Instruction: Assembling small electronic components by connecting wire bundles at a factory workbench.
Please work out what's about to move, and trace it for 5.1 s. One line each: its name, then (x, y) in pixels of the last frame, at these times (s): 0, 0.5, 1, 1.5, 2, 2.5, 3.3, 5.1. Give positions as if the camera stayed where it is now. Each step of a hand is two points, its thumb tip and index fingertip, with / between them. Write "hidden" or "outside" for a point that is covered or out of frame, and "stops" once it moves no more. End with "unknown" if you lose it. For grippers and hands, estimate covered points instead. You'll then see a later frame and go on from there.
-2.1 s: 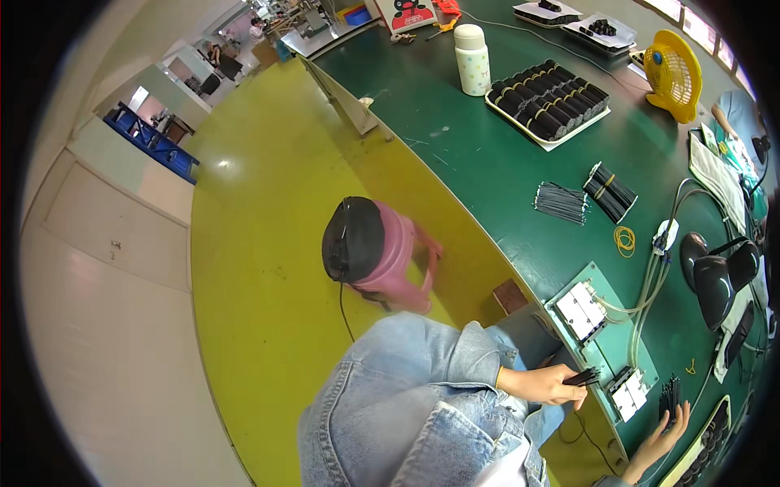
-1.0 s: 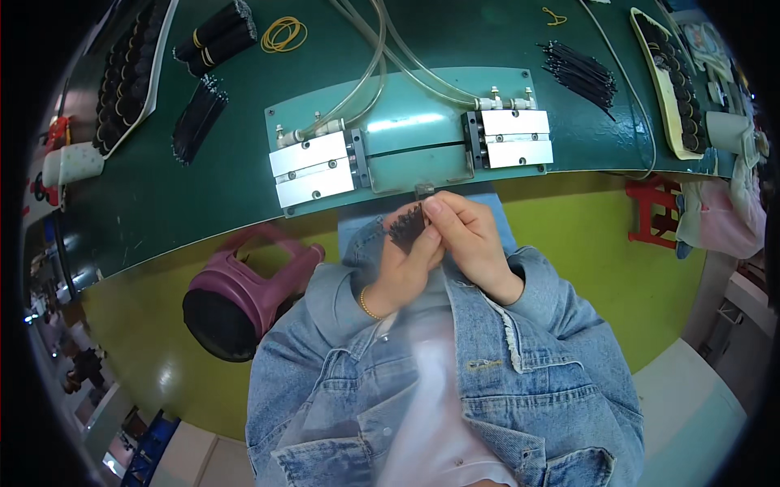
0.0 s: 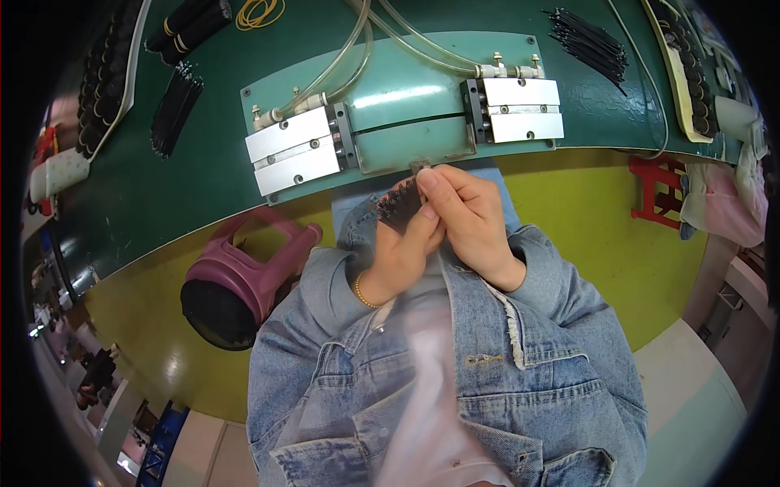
left hand: (428, 204)/(443, 203) (429, 206)/(439, 213) (432, 211)/(443, 207) (429, 211)/(443, 189) (429, 207)/(441, 176) (429, 215)/(443, 211) (428, 215)/(441, 197) (432, 203)/(449, 209)

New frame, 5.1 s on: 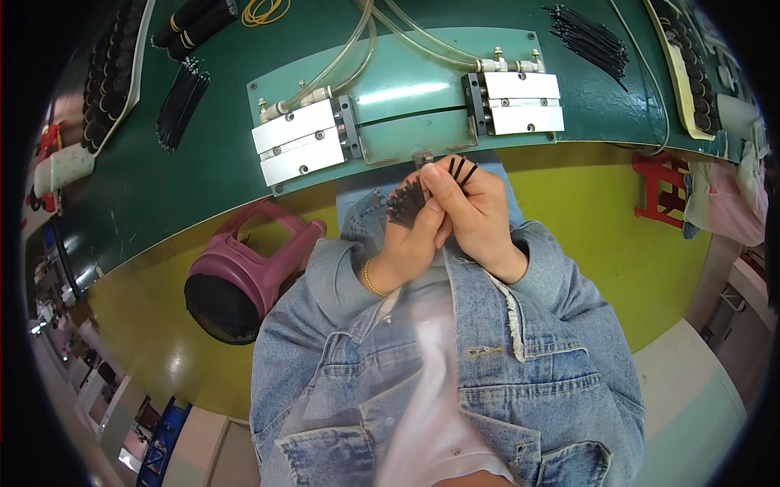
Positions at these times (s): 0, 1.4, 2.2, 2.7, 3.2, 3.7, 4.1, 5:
bundle of short black wires: (408, 205) (413, 228) (415, 229) (416, 229) (416, 233) (420, 231) (424, 234) (427, 236)
few loose black wires: (462, 172) (475, 197) (476, 196) (476, 195) (474, 194) (479, 195) (478, 204) (480, 213)
left hand: (435, 194)/(452, 200) (447, 223)/(453, 244) (446, 219)/(452, 244) (446, 224)/(463, 232) (446, 229)/(462, 233) (449, 227)/(457, 241) (451, 232)/(451, 251) (450, 232)/(468, 241)
right hand: (432, 171)/(419, 186) (459, 198)/(503, 170) unknown

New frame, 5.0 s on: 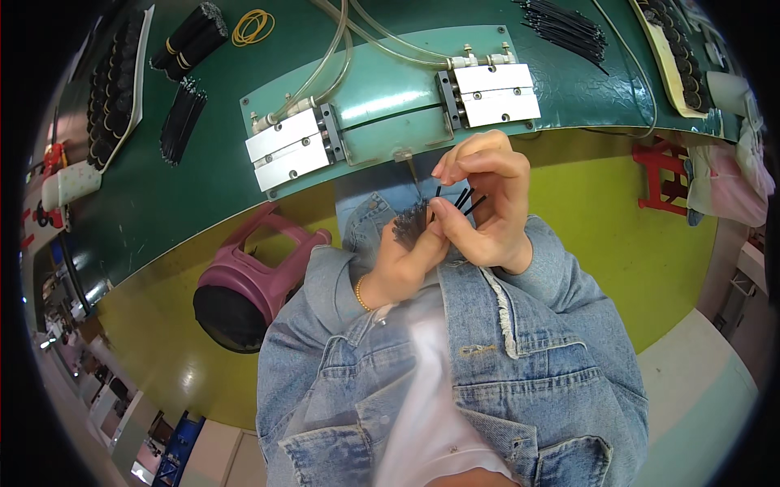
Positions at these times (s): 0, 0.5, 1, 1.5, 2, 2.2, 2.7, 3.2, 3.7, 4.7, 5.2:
bundle of short black wires: (412, 225) (408, 208) (398, 187) (357, 183) hidden hidden hidden hidden hidden (224, 249) (376, 178)
few loose black wires: (466, 201) (467, 190) (469, 177) (524, 176) hidden hidden hidden hidden hidden hidden hidden
left hand: (436, 221)/(456, 231) (431, 207)/(436, 223) (430, 191)/(447, 198) (398, 180)/(439, 172) unknown
right hand: (439, 199)/(464, 161) (436, 195)/(455, 151) (446, 182)/(427, 171) (554, 145)/(541, 142) (621, 78)/(649, 22) unknown

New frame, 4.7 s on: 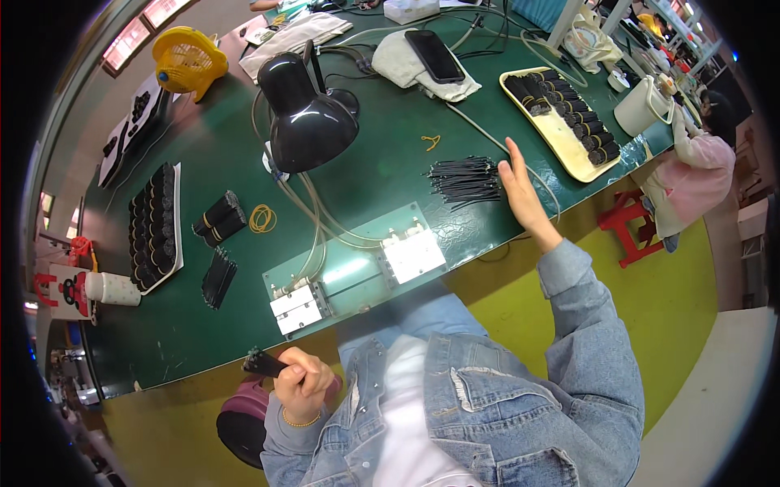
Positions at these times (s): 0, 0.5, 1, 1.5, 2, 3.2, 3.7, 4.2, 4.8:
bundle of short black wires: (267, 365) (353, 328) (375, 333) (366, 340) (365, 337) (365, 337) (360, 338) (365, 338) (367, 335)
left hand: (301, 366)/(313, 372) (372, 337)/(384, 345) (395, 341)/(401, 352) (386, 339)/(396, 344) stops
right hand: (499, 167)/(503, 143) (447, 287)/(430, 279) (388, 329)/(387, 329) (379, 318)/(376, 329) (373, 316)/(375, 328) (374, 314)/(378, 328) (375, 319)/(376, 328) (378, 321)/(382, 333) unknown

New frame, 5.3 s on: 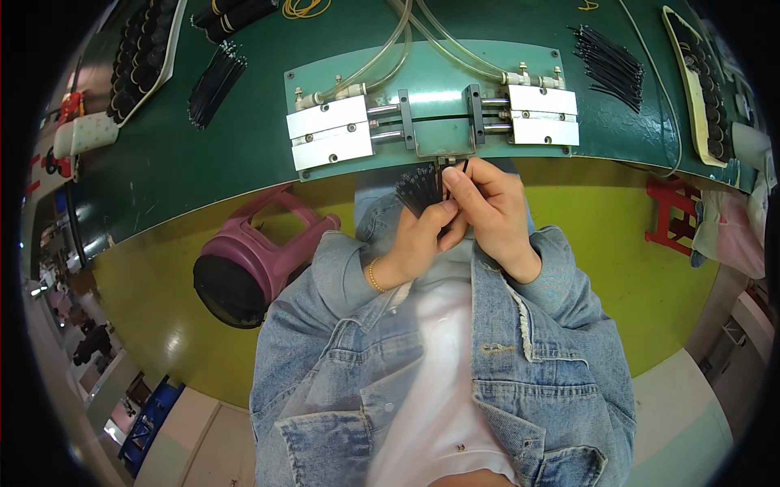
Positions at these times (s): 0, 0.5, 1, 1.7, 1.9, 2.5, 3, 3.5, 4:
left hand: (448, 200)/(456, 219) (449, 204)/(453, 230) (450, 206)/(453, 239) (447, 204)/(456, 221) (445, 203)/(458, 226) (445, 205)/(461, 216) (444, 203)/(461, 217) (447, 202)/(461, 221) (454, 208)/(466, 235)

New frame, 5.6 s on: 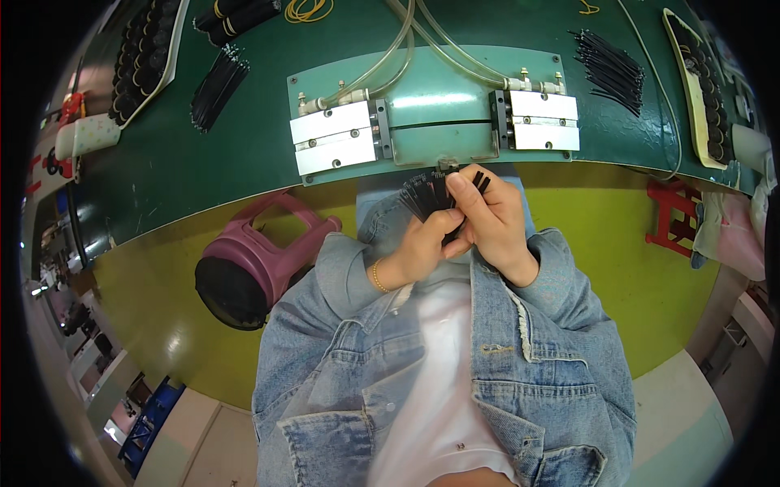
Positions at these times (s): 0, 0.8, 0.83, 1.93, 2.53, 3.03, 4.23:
bundle of short black wires: (430, 197) (432, 196) (433, 196) (432, 206) (431, 204) (428, 202) (389, 212)
left hand: (451, 210)/(466, 227) (457, 220)/(468, 232) (457, 220)/(468, 236) (453, 209)/(467, 221) (451, 210)/(470, 220) (448, 212)/(470, 214) (440, 239)/(443, 218)
right hand: (456, 178)/(448, 200) (454, 178)/(450, 198) (454, 180)/(452, 198) (459, 174)/(459, 199) (458, 174)/(461, 201) (460, 175)/(455, 192) (433, 200)/(433, 193)

